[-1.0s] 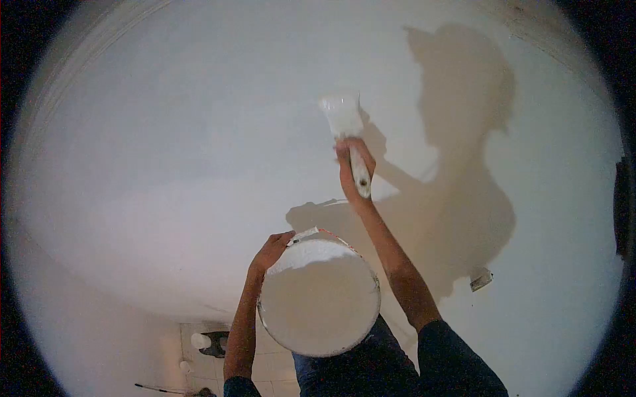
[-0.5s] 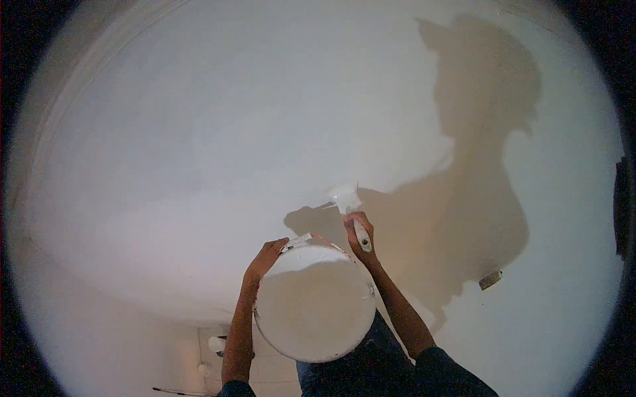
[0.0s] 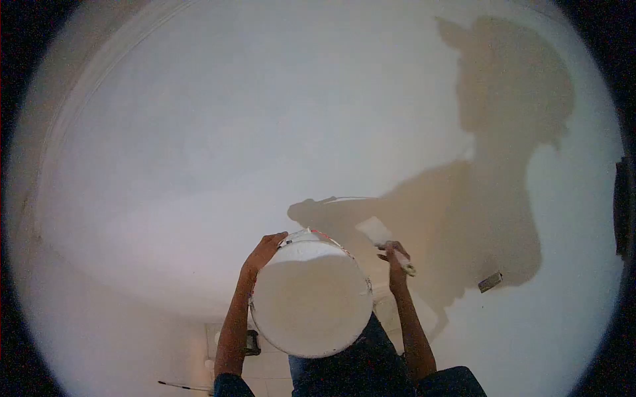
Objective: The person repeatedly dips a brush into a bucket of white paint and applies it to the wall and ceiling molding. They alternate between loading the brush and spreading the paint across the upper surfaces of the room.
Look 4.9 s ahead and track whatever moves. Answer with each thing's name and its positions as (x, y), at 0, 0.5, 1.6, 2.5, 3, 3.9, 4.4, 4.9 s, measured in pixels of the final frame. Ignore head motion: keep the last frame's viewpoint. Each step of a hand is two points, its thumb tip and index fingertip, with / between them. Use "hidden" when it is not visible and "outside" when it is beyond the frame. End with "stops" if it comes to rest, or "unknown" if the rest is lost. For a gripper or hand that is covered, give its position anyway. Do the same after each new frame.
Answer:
white paint bucket: (311, 295) (312, 296) (295, 291) (300, 293) (302, 294) (305, 290) stops
wide paintbrush: (385, 243) (406, 258) (303, 275) (312, 291) (336, 290) (332, 293) (327, 300) (349, 291)
left hand: (286, 245)/(287, 232) (286, 245)/(285, 237) (277, 234)/(282, 236) stops
right hand: (388, 247)/(384, 246) (427, 267)/(419, 255) (295, 282)/(295, 273) (310, 295)/(306, 289) (338, 305)/(340, 307) (355, 287)/(342, 289) (340, 304)/(336, 284) (356, 302)/(362, 279)

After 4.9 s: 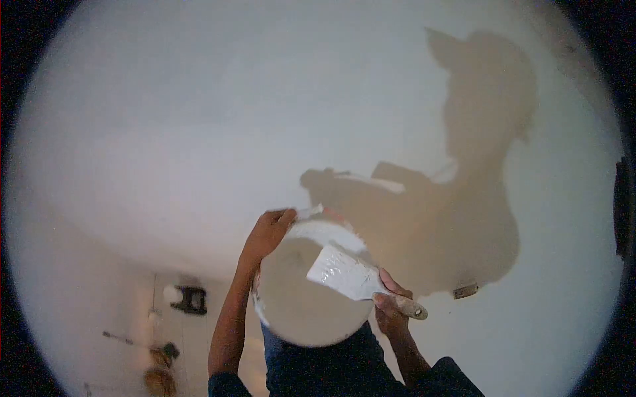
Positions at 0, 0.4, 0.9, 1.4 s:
wide paintbrush: (365, 284) (389, 238) outside hidden
right hand: (373, 297)/(378, 272) (410, 257)/(401, 236) outside unknown

